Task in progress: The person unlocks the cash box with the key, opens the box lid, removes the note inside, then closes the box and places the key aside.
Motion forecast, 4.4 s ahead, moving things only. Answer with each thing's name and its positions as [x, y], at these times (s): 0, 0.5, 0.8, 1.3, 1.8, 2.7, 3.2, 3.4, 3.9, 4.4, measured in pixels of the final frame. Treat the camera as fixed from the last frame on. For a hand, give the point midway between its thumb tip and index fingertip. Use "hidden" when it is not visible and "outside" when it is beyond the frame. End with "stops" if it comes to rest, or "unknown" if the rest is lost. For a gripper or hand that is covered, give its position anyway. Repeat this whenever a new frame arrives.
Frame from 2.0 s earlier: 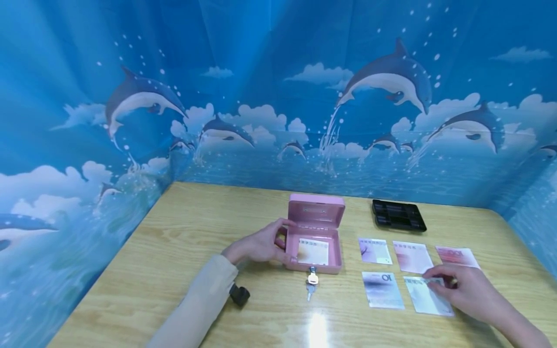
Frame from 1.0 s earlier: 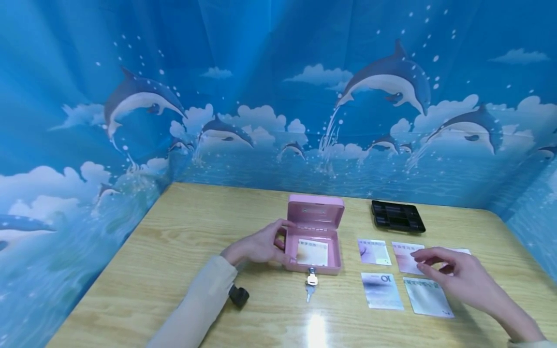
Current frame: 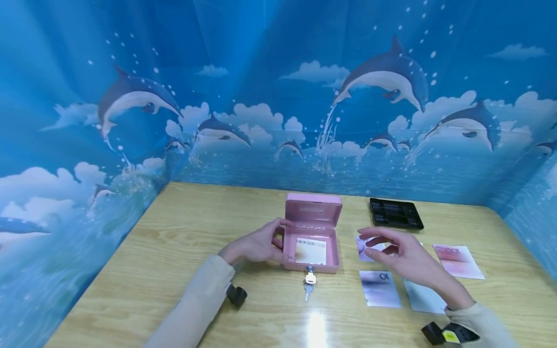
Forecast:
beige banknote: [311, 251] [311, 251] [311, 251] [311, 251] [311, 251] [314, 249] [314, 250] [314, 250] [323, 244] [331, 242]
right hand: [361, 242] [337, 242] [328, 245] [319, 248] [318, 248] [319, 244] [319, 246] [320, 245] [329, 236] [339, 233]

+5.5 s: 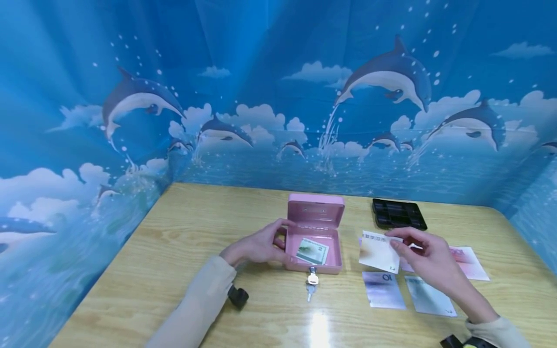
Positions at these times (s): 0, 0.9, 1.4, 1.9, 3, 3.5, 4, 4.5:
beige banknote: [380, 251] [437, 272] [462, 286] [481, 299] [482, 304] stops
right hand: [389, 238] [440, 255] [465, 269] [479, 282] [477, 286] [460, 265] [429, 254] [402, 254]

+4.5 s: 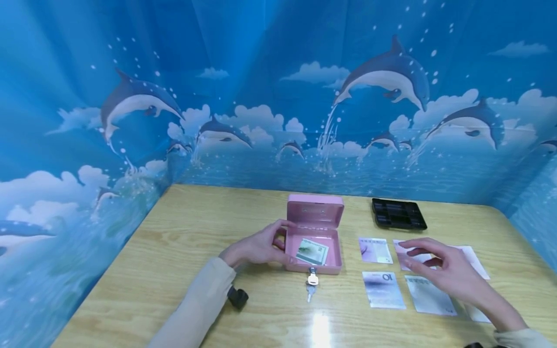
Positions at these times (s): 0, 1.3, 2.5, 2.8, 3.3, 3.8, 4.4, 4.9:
right hand: [402, 253] [338, 253] [317, 248] [317, 250] [318, 250] [317, 252] [323, 249] [319, 256]

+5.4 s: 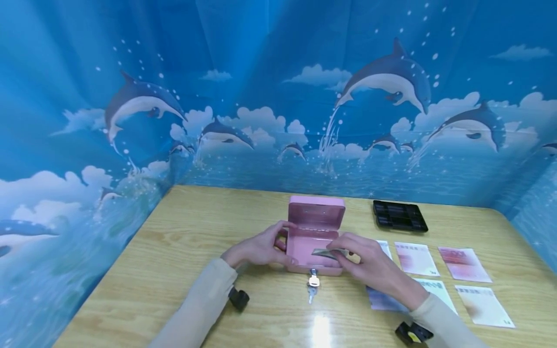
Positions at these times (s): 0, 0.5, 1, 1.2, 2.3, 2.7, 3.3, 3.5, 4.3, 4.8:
green banknote: [329, 253] [340, 249] [380, 247] [402, 245] [514, 268] [509, 268] [506, 269] [510, 272] stops
right hand: [330, 255] [346, 249] [388, 248] [413, 246] [518, 257] [513, 256] [504, 255] [469, 237] [406, 217] [403, 220]

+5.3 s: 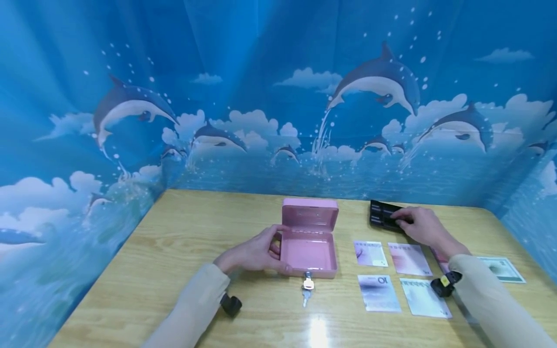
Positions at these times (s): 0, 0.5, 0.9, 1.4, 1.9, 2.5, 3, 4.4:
black coin tray: [394, 217] [392, 218] [391, 220] [390, 221] [390, 223] [382, 238] [367, 247] [321, 249]
right hand: [394, 220] [394, 220] [391, 221] [391, 222] [391, 226] [383, 242] [368, 252] [323, 254]

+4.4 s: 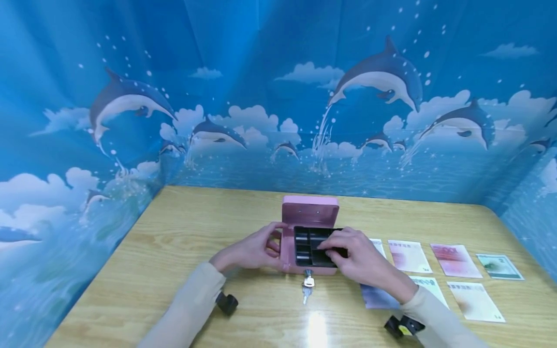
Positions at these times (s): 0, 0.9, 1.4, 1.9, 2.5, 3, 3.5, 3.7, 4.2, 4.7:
black coin tray: [321, 247] [309, 247] [310, 249] [311, 255] [311, 255] [311, 255] [311, 255] [311, 255] [311, 255] hidden
pink cash box with hinged lid: [309, 235] [309, 235] [309, 235] [309, 235] [309, 235] [309, 238] [309, 244] [309, 245] stops
left hand: [289, 245] [286, 245] [285, 245] [281, 226] [286, 200] [286, 207] [286, 224] [286, 233] [286, 249] [286, 247]
right hand: [323, 251] [308, 251] [307, 252] [326, 233] [338, 200] [335, 209] [333, 227] [333, 235] [331, 251] [332, 258]

